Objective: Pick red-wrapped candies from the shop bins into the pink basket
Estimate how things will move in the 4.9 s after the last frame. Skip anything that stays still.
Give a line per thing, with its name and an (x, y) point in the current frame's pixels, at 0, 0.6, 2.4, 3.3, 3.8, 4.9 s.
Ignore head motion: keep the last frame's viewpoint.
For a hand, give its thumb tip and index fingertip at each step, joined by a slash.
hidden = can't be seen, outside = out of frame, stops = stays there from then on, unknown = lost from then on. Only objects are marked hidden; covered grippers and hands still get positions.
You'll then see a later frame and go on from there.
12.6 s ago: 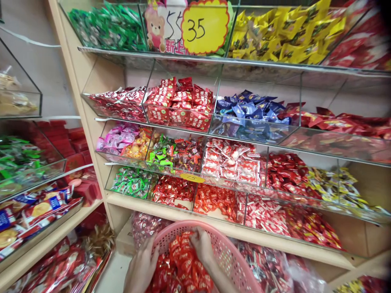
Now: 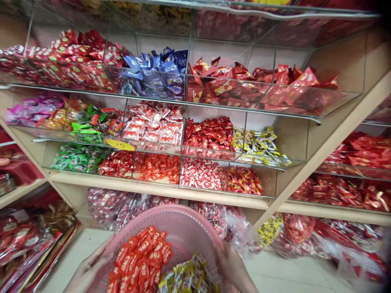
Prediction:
pink plastic basket: (168, 254) (161, 273) (173, 262) (176, 250) (180, 249) (176, 258)
red-and-white wrapped candy: hidden hidden (194, 184) (176, 243) stops
red-and-white wrapped candy: hidden hidden hidden hidden (212, 173) (177, 233)
left hand: (113, 249)/(116, 237) (153, 207)/(147, 221) (167, 208)/(160, 217) (170, 206)/(161, 217) (173, 205)/(165, 215) (171, 205)/(164, 215)
right hand: (216, 244)/(216, 245) (213, 251)/(214, 248) (193, 186)/(190, 186) (191, 198)/(190, 197) (210, 174)/(213, 177) (181, 226)/(183, 238)

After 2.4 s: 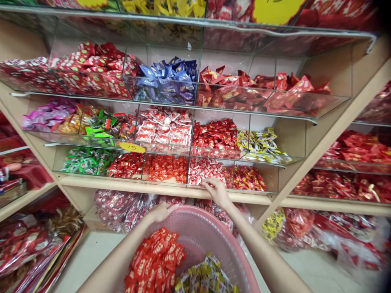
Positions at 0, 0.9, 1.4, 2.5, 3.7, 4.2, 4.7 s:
pink plastic basket: (186, 256) (189, 245) (193, 244) (189, 252) (190, 249) (188, 254) (190, 247)
red-and-white wrapped candy: (203, 181) (188, 238) (188, 238) (188, 238) (188, 238) hidden hidden
red-and-white wrapped candy: hidden hidden (219, 172) (189, 229) (198, 240) hidden hidden
red-and-white wrapped candy: hidden hidden hidden hidden (218, 181) (191, 234) hidden
right hand: (203, 183)/(200, 184) (201, 195)/(200, 194) (217, 172)/(219, 176) (191, 223)/(194, 234) (216, 180)/(214, 180) (191, 234)/(191, 235) unknown

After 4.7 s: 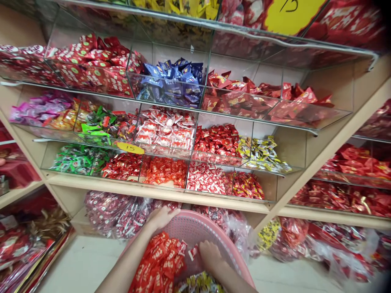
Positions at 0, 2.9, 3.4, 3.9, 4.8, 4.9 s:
pink plastic basket: (186, 257) (182, 241) (175, 240) (183, 245) (184, 246) (185, 248)

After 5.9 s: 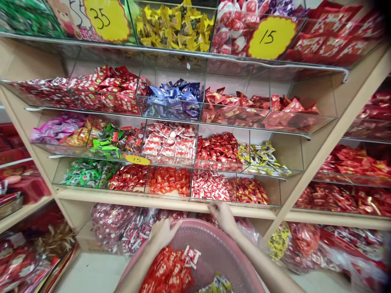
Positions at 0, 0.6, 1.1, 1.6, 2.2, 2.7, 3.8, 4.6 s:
pink plastic basket: (191, 260) (191, 261) (193, 264) (189, 268) (192, 264) (192, 261) (190, 271) (193, 266)
red-and-white wrapped candy: hidden (224, 195) (227, 192) (191, 242) hidden hidden hidden hidden
red-and-white wrapped candy: hidden hidden hidden hidden hidden (204, 192) (192, 248) hidden
right hand: (211, 207)/(210, 211) (224, 195)/(225, 198) (224, 188)/(227, 195) (194, 237)/(199, 244) (201, 204)/(201, 210) (204, 193)/(203, 194) (200, 245)/(198, 250) (204, 190)/(201, 191)

